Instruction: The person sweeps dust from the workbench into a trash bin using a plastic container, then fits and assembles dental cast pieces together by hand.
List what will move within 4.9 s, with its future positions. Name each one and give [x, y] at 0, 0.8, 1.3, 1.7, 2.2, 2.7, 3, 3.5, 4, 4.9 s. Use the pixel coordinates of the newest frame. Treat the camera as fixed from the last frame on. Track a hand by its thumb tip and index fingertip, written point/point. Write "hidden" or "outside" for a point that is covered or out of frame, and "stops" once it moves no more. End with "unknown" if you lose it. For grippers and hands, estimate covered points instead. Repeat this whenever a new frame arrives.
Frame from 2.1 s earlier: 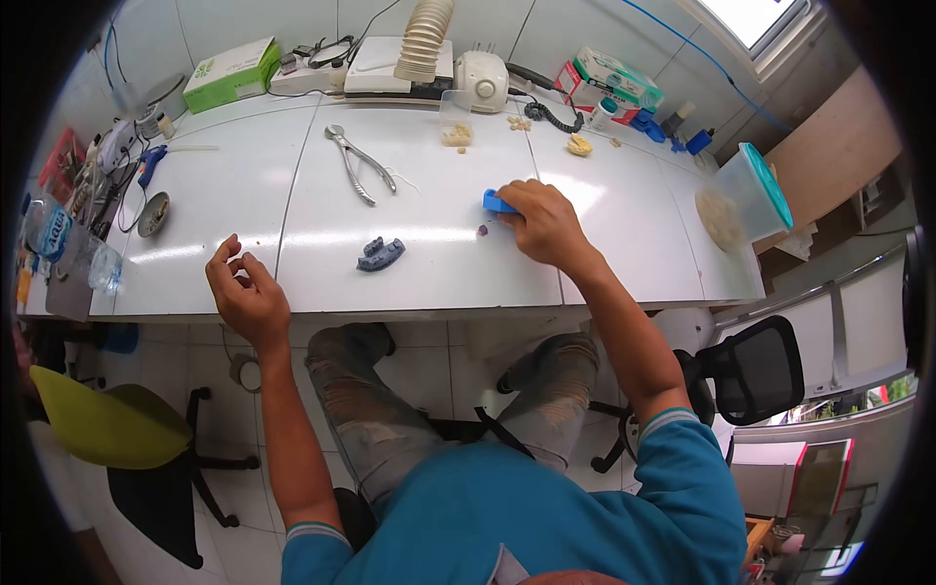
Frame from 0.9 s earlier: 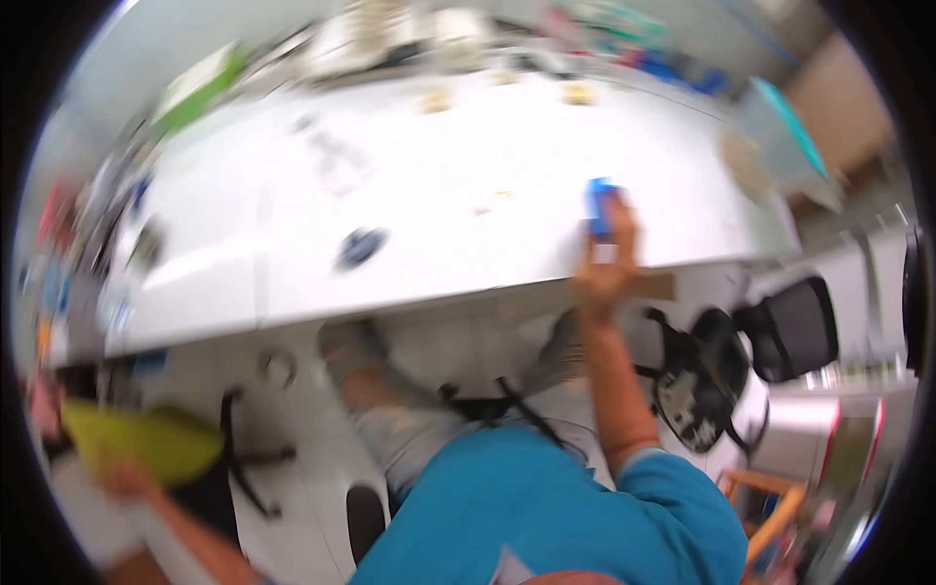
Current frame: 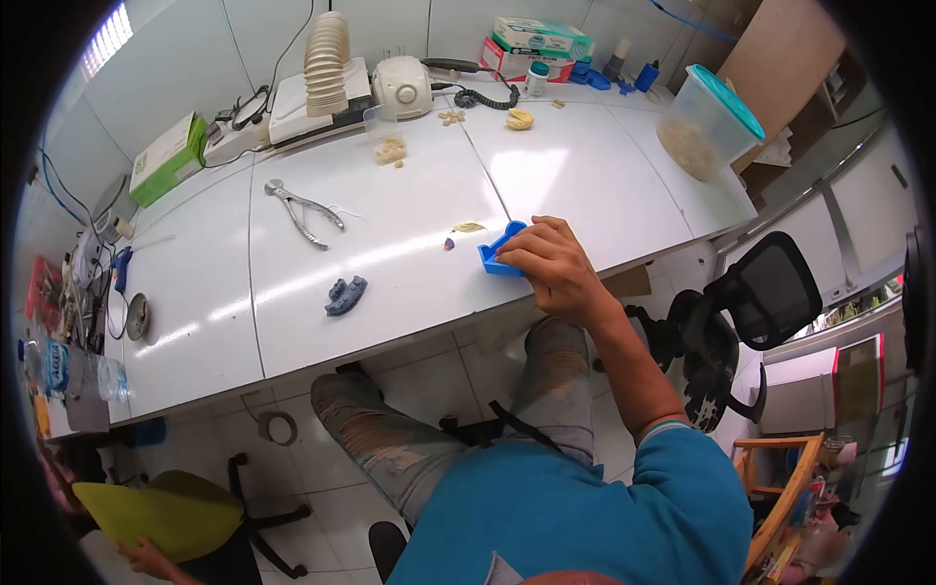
small blue plastic container: [502, 252] [454, 210] [443, 235] [469, 199] [453, 203] [468, 238] [445, 216] [470, 243] [470, 220] [567, 212]
green and black office chair: [175, 529] [176, 540] [188, 552] [189, 557] [192, 564] [192, 564] [192, 564] [192, 564] [192, 564] [183, 559]
small purple scrap: [449, 244] [449, 244] [449, 244] [449, 244] [449, 244] [474, 253] [475, 254] [480, 259] stops
right hand: [525, 265]/[505, 260] [479, 222]/[453, 218] [477, 236]/[454, 252] [491, 204]/[469, 202] [474, 216]/[465, 207] [494, 244]/[477, 237] [468, 222]/[454, 217] [500, 247]/[480, 245] [501, 231]/[483, 224] [560, 218]/[570, 206]

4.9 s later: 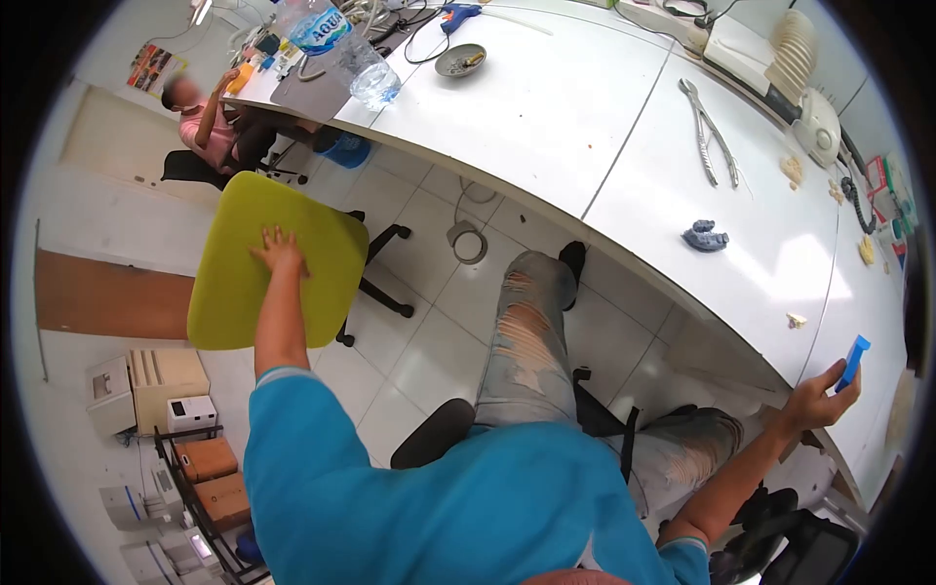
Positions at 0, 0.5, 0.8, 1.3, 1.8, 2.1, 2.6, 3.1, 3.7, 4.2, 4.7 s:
small blue plastic container: [851, 363] [848, 404] [714, 436] [531, 352] [458, 278] [466, 260] [466, 274] [465, 281] [461, 279] [668, 397] [827, 297]
green and black office chair: [281, 263] [272, 262] [263, 257] [251, 258] [253, 229] [250, 226] stops
blue trash bin with black liner: [344, 148] [344, 148] [344, 148] [344, 148] [344, 148] [344, 148] [344, 148] [354, 143] [398, 197] [497, 276] [668, 382]
left hand: [308, 279]/[292, 230] [302, 283]/[284, 262] [292, 298]/[290, 279] [259, 237]/[254, 223] [326, 191]/[317, 178] [323, 189]/[314, 174] [337, 150]/[348, 159] [353, 159]/[354, 160] [376, 209]/[384, 209] [446, 281]/[452, 283] [632, 386]/[626, 388]
right hand: [846, 361]/[855, 362] [841, 395]/[848, 404] [714, 455]/[734, 443] [541, 364]/[544, 345] [463, 271]/[467, 268] [472, 251]/[476, 250] [467, 261]/[474, 264] [468, 266]/[475, 267] [465, 281]/[477, 268] [682, 420]/[687, 391] [827, 312]/[830, 303]

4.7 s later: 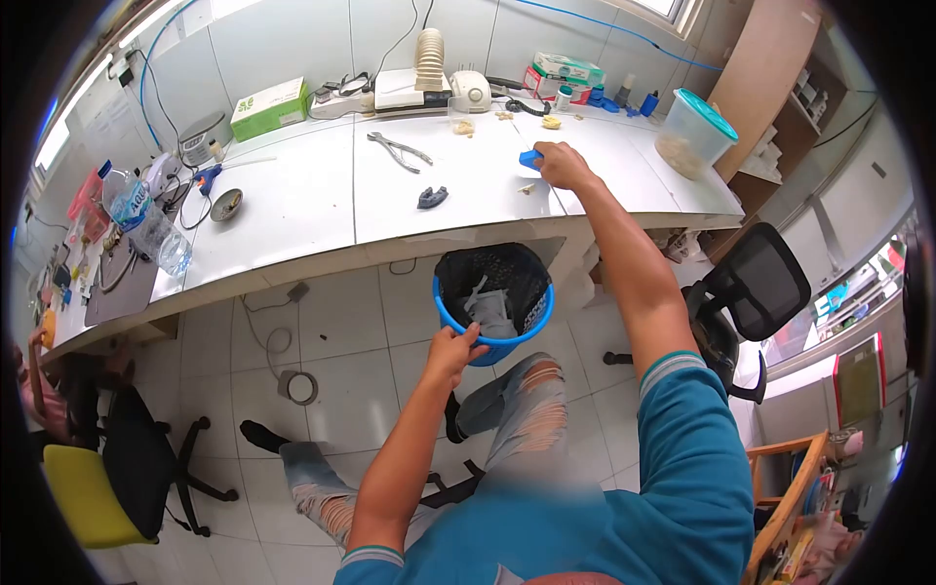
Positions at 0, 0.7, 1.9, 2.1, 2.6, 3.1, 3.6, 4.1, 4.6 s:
small blue plastic container: [531, 159] [513, 189] [505, 300] [500, 296] [508, 307] [517, 305] [604, 211] [587, 295] [612, 364]
blue trash bin with black liner: [493, 297] [520, 280] [486, 318] [491, 322] [486, 328] [484, 335] [442, 346] [381, 366] [347, 357]
left hand: [476, 322]/[476, 332] [509, 288]/[504, 298] [466, 339]/[467, 345] [466, 343]/[466, 350] [460, 347]/[459, 351] [459, 354]/[459, 359] [422, 369]/[426, 374] [372, 389]/[378, 390] [358, 379]/[358, 380]
right hand: [538, 164]/[537, 160] [518, 194]/[520, 189] [528, 311]/[509, 308] [522, 308]/[501, 306] [525, 316]/[518, 316] [537, 316]/[532, 314] [607, 230]/[602, 210] [587, 309]/[585, 297] [609, 365]/[612, 361]

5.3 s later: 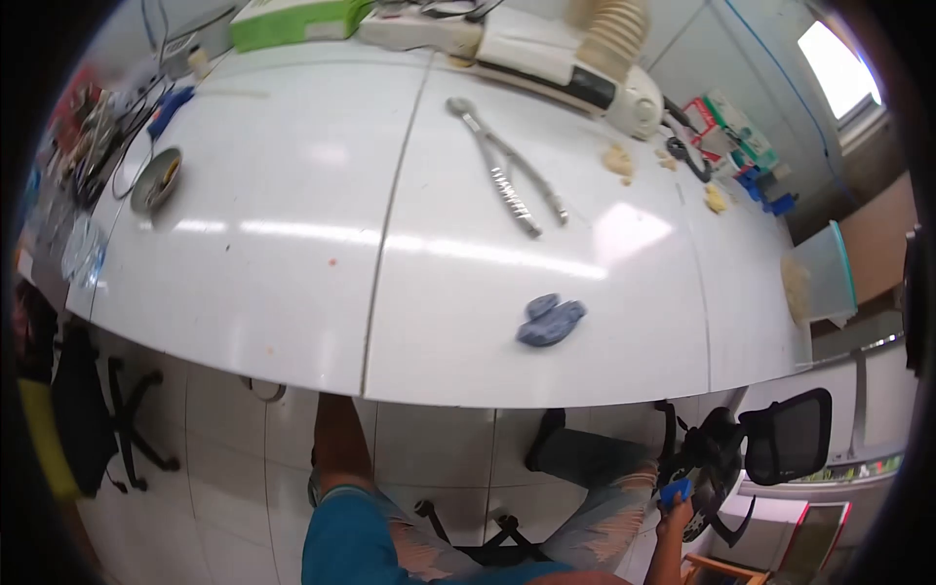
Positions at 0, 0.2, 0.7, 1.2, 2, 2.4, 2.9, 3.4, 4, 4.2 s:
small blue plastic container: [674, 493] [722, 470] [784, 283] [758, 231] stops
blue-gray dental cast with flat base: [553, 326] [553, 326] [553, 326] [553, 326] [553, 326] [555, 328] [683, 231] [690, 205] [685, 237] [682, 239]
curved blue-gray dental cast: [541, 307] [541, 307] [541, 307] [541, 307] [541, 307] [545, 311] [683, 217] [694, 201] [687, 222] [684, 223]
left hand: [338, 319]/[343, 316] [342, 327]/[347, 326] [472, 367]/[460, 353] [419, 391]/[417, 363] [589, 378]/[577, 340] [576, 352]/[593, 291] [727, 244]/[712, 205] [714, 217]/[720, 188] [703, 247]/[707, 222] [696, 248]/[705, 225]
right hand: [680, 493]/[681, 489] [726, 476]/[728, 471] [801, 305]/[797, 295] [775, 432]/[770, 404] [646, 415]/[663, 402] [647, 442]/[645, 437] [789, 383]/[782, 372] [725, 216]/[709, 201] [719, 246]/[717, 230] [718, 248]/[717, 237]

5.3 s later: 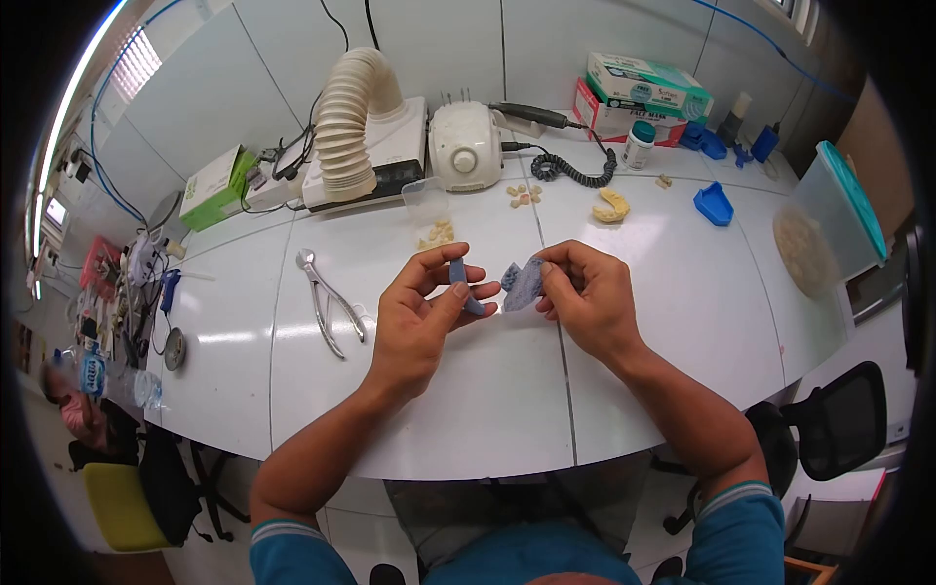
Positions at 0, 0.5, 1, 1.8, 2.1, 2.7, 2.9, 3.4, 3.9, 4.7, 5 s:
blue-gray dental cast with flat base: [524, 284] [532, 268] [533, 270] [543, 254] [539, 258] [509, 293] [503, 304] [509, 288] [502, 299] [501, 288] [504, 300]
curved blue-gray dental cast: [462, 284] [446, 311] [476, 305] [471, 288] [476, 310] [483, 335] stops
left hand: [463, 282]/[464, 248] [449, 272]/[469, 267] [482, 305]/[493, 274] [467, 306]/[468, 258] [473, 324]/[486, 276] [491, 309]/[474, 287] [488, 311]/[475, 287] [481, 302]/[479, 265] [497, 316]/[496, 270] [486, 306]/[478, 280] [485, 309]/[479, 287]
right hand: [548, 267]/[537, 267] [558, 251]/[547, 252] [557, 252]/[546, 253] [568, 239]/[557, 240] [564, 242]/[550, 242] [535, 280]/[523, 274] [521, 298]/[515, 285] [530, 282]/[518, 264] [519, 294]/[511, 281] [510, 311]/[516, 263] [505, 323]/[500, 283]

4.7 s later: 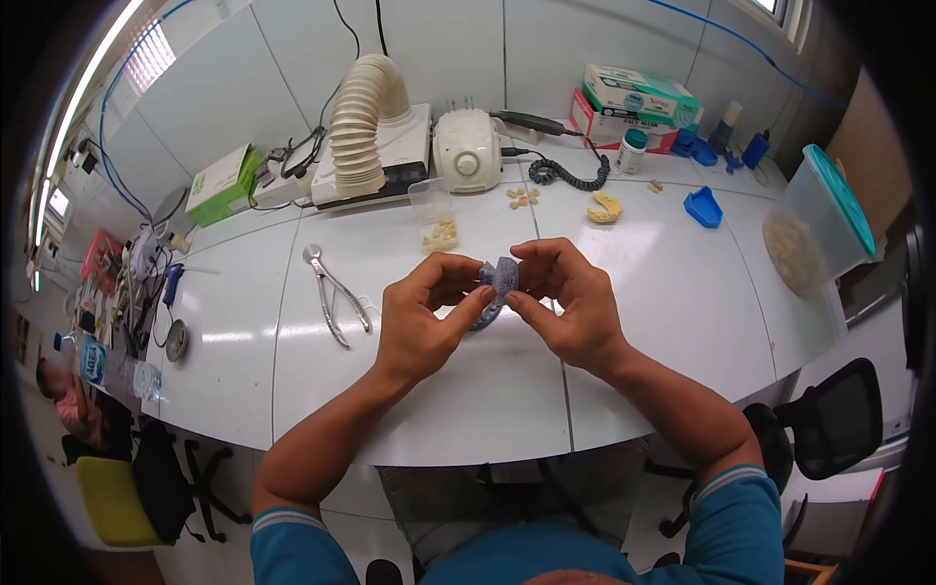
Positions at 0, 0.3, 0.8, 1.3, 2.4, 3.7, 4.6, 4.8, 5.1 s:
left hand: [487, 294]/[480, 270] [487, 298]/[481, 277] [484, 295]/[485, 273] [485, 296]/[489, 276] [494, 299]/[488, 262] [500, 306]/[496, 270] [488, 291]/[483, 256] stops
right hand: [510, 298]/[516, 254] [505, 310]/[501, 273] [502, 317]/[495, 279] [508, 310]/[499, 285] [516, 284]/[519, 278] [517, 296]/[509, 271] [516, 295]/[510, 273] [518, 293]/[511, 270] [513, 300]/[499, 283]

